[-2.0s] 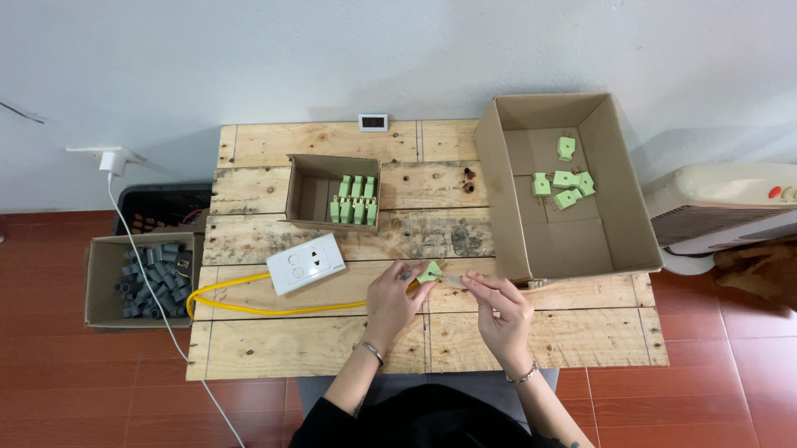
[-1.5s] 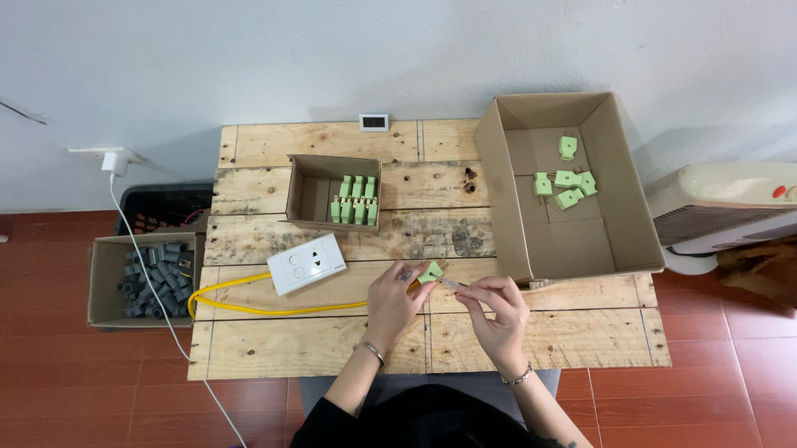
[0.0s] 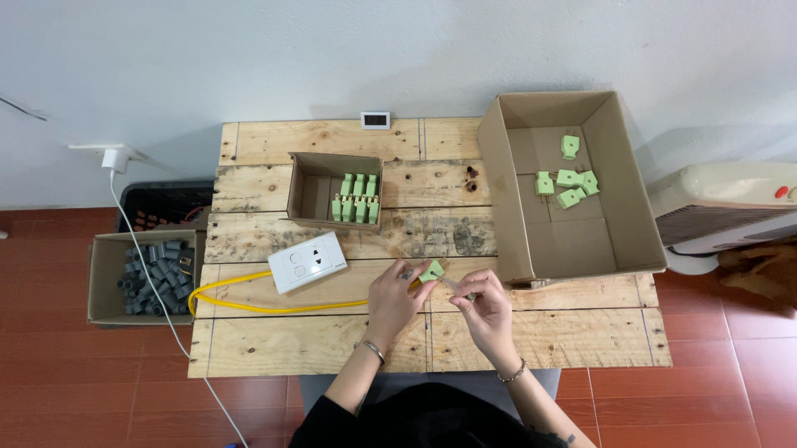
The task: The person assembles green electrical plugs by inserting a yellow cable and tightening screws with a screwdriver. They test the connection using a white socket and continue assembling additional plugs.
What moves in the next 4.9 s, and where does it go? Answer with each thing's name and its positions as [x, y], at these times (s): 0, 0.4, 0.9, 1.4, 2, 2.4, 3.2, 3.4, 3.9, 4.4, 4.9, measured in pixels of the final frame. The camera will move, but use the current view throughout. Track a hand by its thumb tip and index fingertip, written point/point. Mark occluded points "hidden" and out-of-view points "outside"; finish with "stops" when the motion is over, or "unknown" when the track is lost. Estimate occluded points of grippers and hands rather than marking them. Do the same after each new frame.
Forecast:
right hand: [451, 295]/[457, 293] [465, 289]/[460, 283] [459, 294]/[459, 275] [456, 292]/[453, 289] [468, 292]/[463, 285] [469, 282]/[473, 279] [453, 290]/[456, 288] [448, 289]/[462, 277] [458, 287]/[458, 271] [460, 284]/[462, 278] [454, 292]/[456, 280]

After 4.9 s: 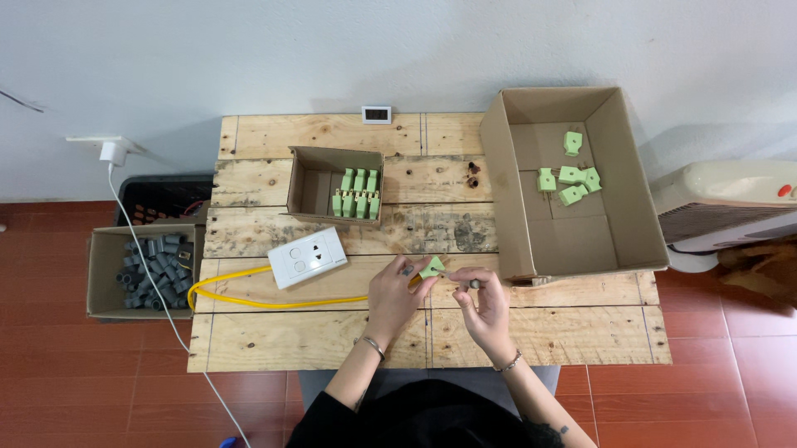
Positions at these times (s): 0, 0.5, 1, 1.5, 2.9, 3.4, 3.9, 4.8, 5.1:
clear-handled screwdriver: [460, 279] [459, 277] [459, 278] [470, 272] hidden hidden hidden [462, 295] [462, 295]
green plug cover half: [433, 266] [433, 266] [432, 267] [432, 267] [428, 272] [429, 271] [431, 270] [432, 244] [434, 239]
left hand: [437, 279]/[430, 260] [437, 280]/[430, 261] [437, 279]/[429, 261] [437, 280]/[429, 261] [429, 287]/[419, 269] [423, 285]/[418, 273] [425, 286]/[417, 272] [417, 287]/[413, 285] [416, 286]/[413, 284]
right hand: [455, 288]/[457, 276] [463, 278]/[461, 269] [458, 289]/[460, 272] [467, 294]/[466, 294] [440, 277]/[431, 263] [438, 279]/[432, 263] [438, 281]/[434, 261] [441, 249]/[441, 243] [446, 252]/[444, 251]

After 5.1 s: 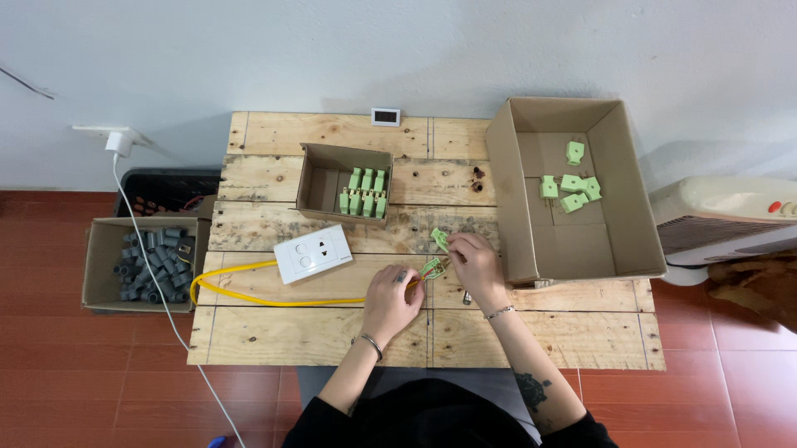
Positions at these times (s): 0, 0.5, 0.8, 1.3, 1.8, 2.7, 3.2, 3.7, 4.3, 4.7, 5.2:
left hand: [420, 284]/[417, 282] [421, 283]/[418, 281] [421, 282]/[420, 278] [420, 280]/[420, 279] [422, 280]/[420, 279] [422, 282]/[422, 281] [393, 250]/[394, 251] [431, 288]/[426, 270] stops
right hand: [450, 252]/[448, 251] [457, 258]/[453, 254] [457, 266]/[446, 259] [447, 262]/[445, 262] [454, 267]/[448, 260] [448, 272]/[444, 267] [438, 277]/[433, 262] [434, 283]/[433, 267] [456, 276]/[452, 272] [460, 277]/[453, 276] [456, 281]/[455, 280]

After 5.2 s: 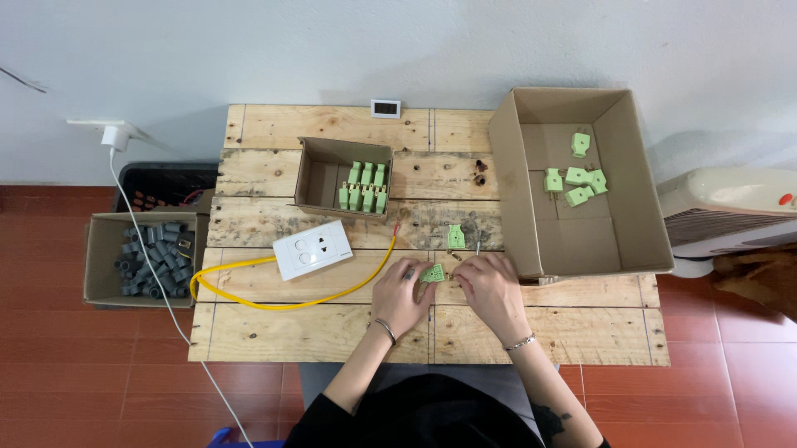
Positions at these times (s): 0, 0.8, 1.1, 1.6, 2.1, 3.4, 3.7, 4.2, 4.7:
green plug cover half: [456, 236] [456, 236] [456, 236] [456, 236] [456, 236] [456, 236] [455, 240] [454, 249] [435, 274]
right hand: [458, 278]/[457, 277] [451, 279]/[450, 284] [450, 277]/[447, 279] [457, 260]/[457, 257] [450, 266]/[446, 267] [446, 246]/[463, 230] [456, 249]/[459, 238] [453, 261]/[459, 243] [441, 285]/[437, 267]

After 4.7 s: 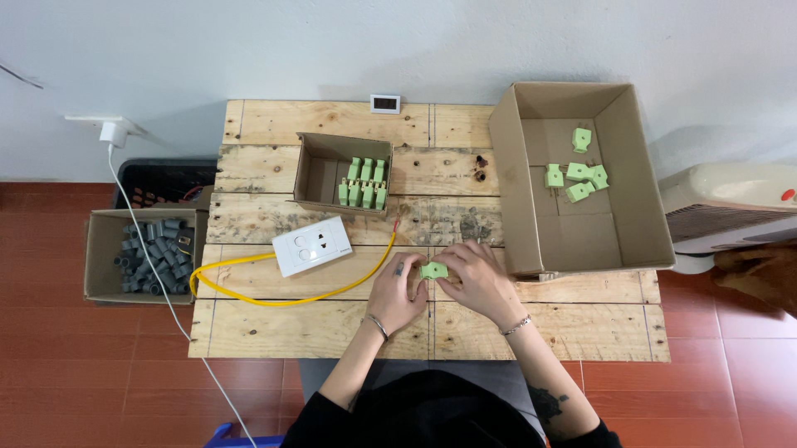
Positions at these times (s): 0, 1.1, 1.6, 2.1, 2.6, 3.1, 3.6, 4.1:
left hand: [422, 287]/[425, 260] [430, 280]/[427, 267] [429, 279]/[429, 275] [420, 266]/[424, 262] [428, 259]/[428, 256] [431, 257]/[429, 253] [433, 277]/[432, 272] [429, 276]/[432, 269]
right hand: [441, 281]/[436, 263] [441, 284]/[436, 269] [442, 279]/[442, 277] stops

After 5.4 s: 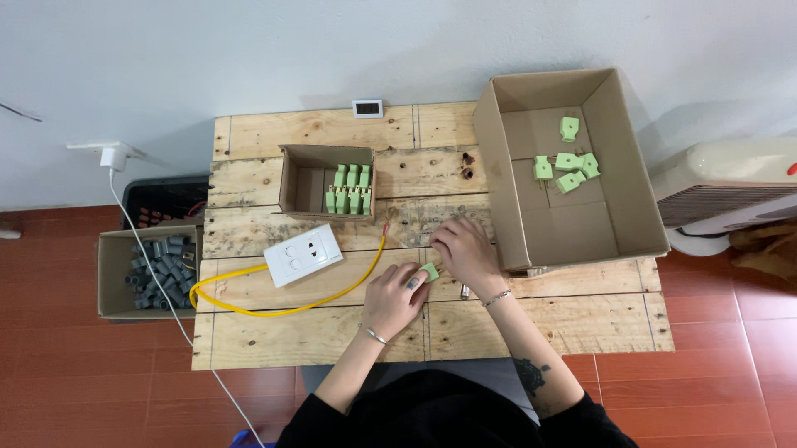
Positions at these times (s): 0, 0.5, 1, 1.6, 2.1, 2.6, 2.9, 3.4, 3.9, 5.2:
clear-handled screwdriver: [464, 286] [464, 286] [464, 286] [464, 286] [462, 275] [468, 285] [453, 287] stops
green plug cover half: [428, 271] [429, 271] [425, 270] [426, 272] [425, 269] [416, 264] stops
green plug base half with brass pins: [430, 275] [430, 274] [430, 270] [429, 271] [425, 267] [416, 266] stops
left hand: [428, 281]/[427, 278] [428, 282]/[428, 279] [424, 268]/[421, 271] [421, 272]/[430, 274] [416, 268]/[423, 270] [407, 265]/[409, 266] stops
right hand: [433, 245]/[435, 244] [445, 244]/[444, 243] [438, 272]/[436, 264] [433, 273]/[429, 273] [454, 279]/[465, 256] [480, 295]/[471, 282] [476, 298]/[463, 292] [480, 293]/[461, 292] [476, 292]/[459, 296] [458, 291]/[453, 281]

